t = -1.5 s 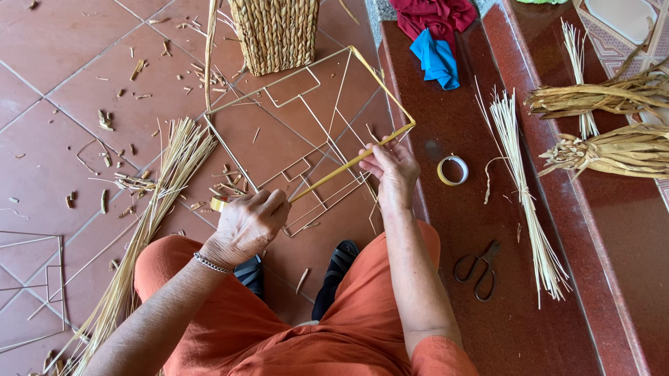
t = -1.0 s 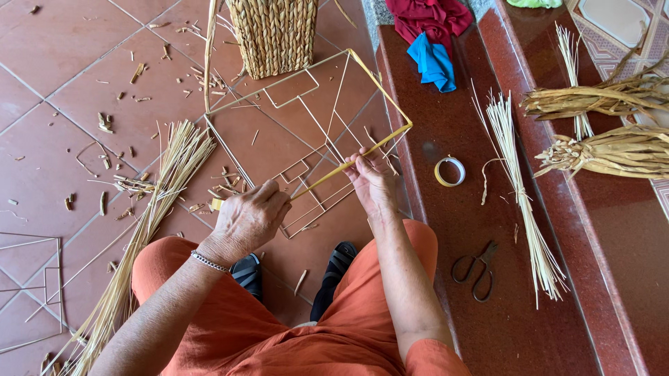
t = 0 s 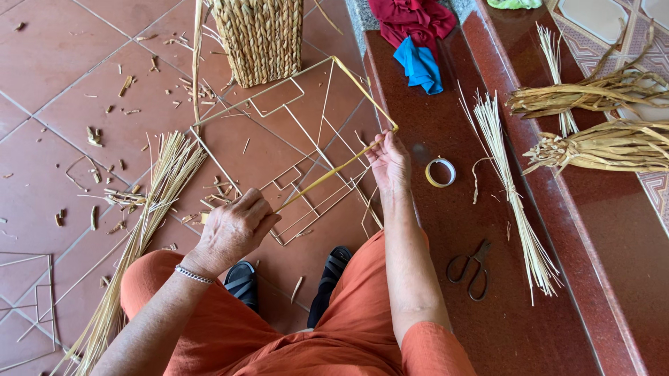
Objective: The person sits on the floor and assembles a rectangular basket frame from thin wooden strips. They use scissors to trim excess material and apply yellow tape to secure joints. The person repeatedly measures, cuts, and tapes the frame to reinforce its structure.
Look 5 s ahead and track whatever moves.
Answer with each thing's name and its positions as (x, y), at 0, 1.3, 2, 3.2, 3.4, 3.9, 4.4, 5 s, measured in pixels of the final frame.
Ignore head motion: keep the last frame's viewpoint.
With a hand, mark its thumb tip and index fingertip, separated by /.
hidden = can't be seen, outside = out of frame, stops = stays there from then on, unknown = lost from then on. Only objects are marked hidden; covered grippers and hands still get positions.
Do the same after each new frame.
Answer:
cream box-shaped basket frame: (298, 144) (298, 146) (296, 146) (262, 145) (267, 162) (281, 168) (291, 166) (281, 165)
yellow tape roll with orange label: (208, 218) (215, 229) (251, 241) (307, 173) (329, 185) (292, 202) (199, 224) (168, 236)
left hand: (277, 218)/(263, 218) (282, 225)/(269, 209) (242, 243)/(238, 232) (283, 184)/(296, 172) (311, 183)/(320, 181) (294, 193)/(287, 205) (188, 214)/(193, 222) (188, 225)/(161, 227)
right hand: (393, 128)/(386, 126) (334, 170)/(319, 161) (331, 172)/(319, 163) (362, 120)/(361, 123) (377, 143)/(374, 147) (367, 164)/(371, 163) (374, 164)/(378, 162) (375, 163)/(380, 162)

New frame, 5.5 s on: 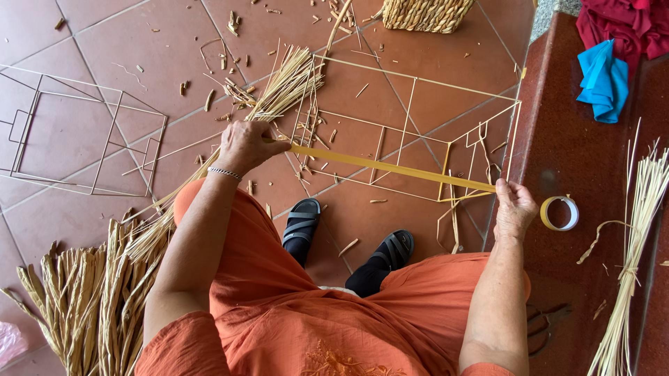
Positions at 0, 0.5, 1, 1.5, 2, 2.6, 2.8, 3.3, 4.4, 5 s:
cream box-shaped basket frame: (405, 131) (408, 133) (406, 135) (404, 126) (408, 124) (405, 123) (411, 119) (418, 120) stops
yellow tape roll with orange label: (270, 154) (267, 157) (264, 161) (275, 170) (281, 178) (282, 184) (293, 186) (306, 190) (337, 209) (330, 207)
left hand: (292, 147)/(269, 142) (294, 143)/(300, 139) (314, 177)/(308, 176) (324, 187)/(317, 187) (327, 193)/(323, 192) (329, 197)/(324, 197) (338, 194)/(335, 193) (353, 196)/(353, 191) (335, 212)/(329, 199) (330, 199)/(322, 204)
right hand: (499, 172)/(504, 174) (500, 173)/(513, 173) (496, 156)/(503, 159) (444, 145)/(441, 148) (488, 130)/(480, 131) (525, 121)/(510, 122) (457, 138)/(452, 151) (409, 157)/(403, 157) (344, 196)/(347, 193) (343, 196)/(349, 196)

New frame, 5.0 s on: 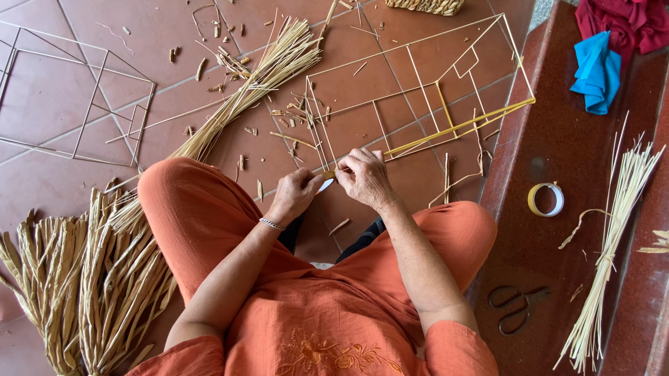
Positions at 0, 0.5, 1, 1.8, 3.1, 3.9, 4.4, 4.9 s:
cream box-shaped basket frame: (418, 96) (429, 81) (379, 76) (395, 90) (403, 85) stops
yellow tape roll with orange label: (323, 182) (347, 148) (430, 116) (346, 128) hidden (295, 125) stops
left hand: (324, 174)/(315, 179) (332, 141)/(339, 150) (410, 103)/(425, 97) (349, 110)/(348, 120) (303, 108)/(304, 103) (345, 154)/(347, 153) (358, 147)/(356, 143) (357, 147)/(349, 147)
right hand: (337, 171)/(343, 171) (375, 100)/(382, 101) (483, 104)/(482, 105) (470, 139)/(474, 139) (488, 128)/(493, 126) (489, 97)/(493, 94) (461, 107)/(459, 100) (452, 112)/(446, 110)

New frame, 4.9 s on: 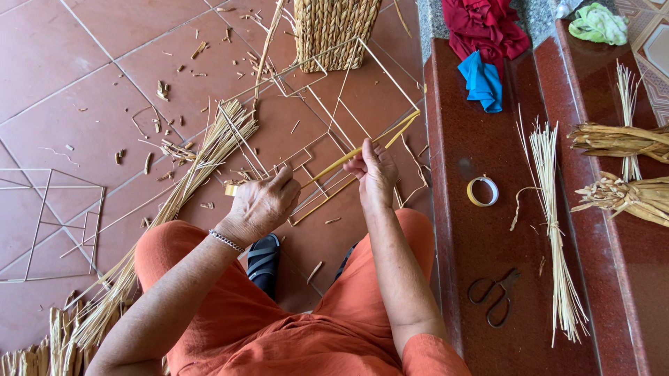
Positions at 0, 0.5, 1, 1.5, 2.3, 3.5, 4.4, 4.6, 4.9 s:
cream box-shaped basket frame: (322, 129) (323, 128) (321, 127) (322, 129) (315, 126) (327, 133) (338, 141) (345, 140) (345, 138)
yellow tape roll with orange label: (232, 190) (232, 190) (233, 190) (233, 206) (274, 225) (381, 168) (300, 170) (275, 168) (240, 170)
left hand: (295, 191)/(288, 192) (297, 193)/(290, 192) (295, 191)/(286, 193) (295, 202)/(289, 181) (269, 212)/(270, 220) (369, 157)/(373, 166) (296, 158)/(293, 169) (269, 157)/(268, 167) (237, 162)/(233, 168)
right hand: (369, 141)/(365, 141) (349, 154)/(344, 146) (343, 158)/(330, 158) (311, 175)/(298, 175) (297, 178)/(302, 192) (429, 139)/(422, 140) (422, 167)/(425, 159) stops

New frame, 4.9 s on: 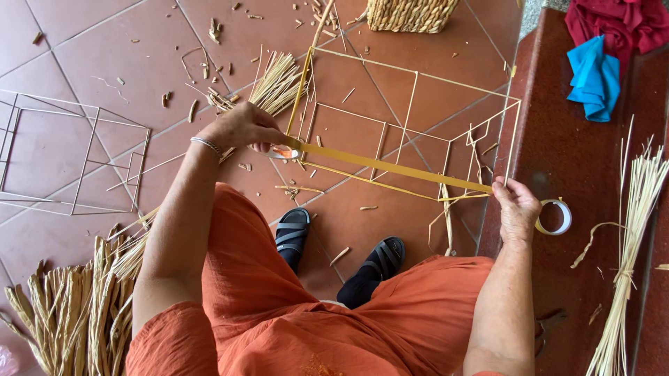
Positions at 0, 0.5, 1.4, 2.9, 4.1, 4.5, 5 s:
cream box-shaped basket frame: (405, 125) (405, 127) (404, 132) (405, 131) (416, 110) (419, 120) (409, 116)
yellow tape roll with orange label: (283, 148) (280, 162) (273, 187) (298, 204) (313, 186) (323, 198) (335, 212)
black metal scissors: (547, 329) (547, 329) (547, 329) (547, 329) (535, 325) (534, 333) (571, 302)
left hand: (282, 139)/(276, 143) (294, 143)/(271, 137) (324, 203)/(316, 201) (351, 217)/(347, 210) (366, 187)/(352, 181) (363, 202)/(368, 190) (358, 202)/(358, 196)
right hand: (493, 180)/(501, 172) (495, 179)/(503, 171) (520, 139)/(528, 146) (421, 163)/(416, 166) (512, 315)/(533, 326) (515, 327)/(537, 334) (587, 298)/(560, 273)

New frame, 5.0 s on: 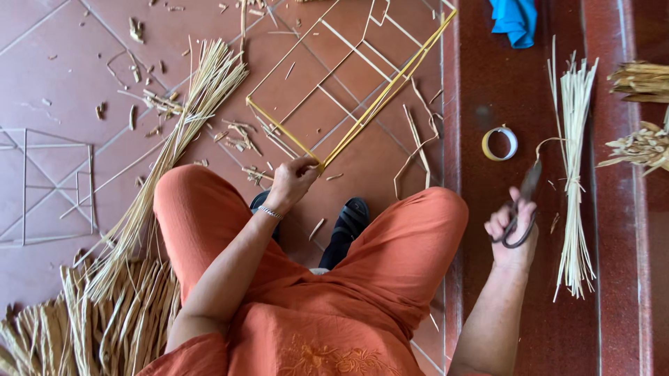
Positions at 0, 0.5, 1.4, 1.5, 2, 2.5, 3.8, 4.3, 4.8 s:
yellow tape roll with orange label: (296, 182) (311, 193) hidden hidden hidden hidden hidden hidden (280, 187)
black metal scissors: (522, 209) (357, 201) (352, 202) (395, 195) (519, 228) hidden hidden hidden hidden
left hand: (316, 167)/(316, 162) (318, 172)/(315, 172) (315, 182)/(311, 179) (312, 184)/(309, 180) (336, 171)/(334, 164) (335, 164)/(332, 162) (339, 166)/(336, 165) (334, 184)/(329, 170) (292, 168)/(288, 164)
right hand: (536, 203)/(512, 189) (352, 202)/(358, 213) (349, 210)/(350, 189) (388, 202)/(389, 181) (497, 221)/(536, 218) (461, 158)/(464, 149) (374, 80)/(371, 83) (382, 77)/(378, 79) (316, 172)/(318, 144)

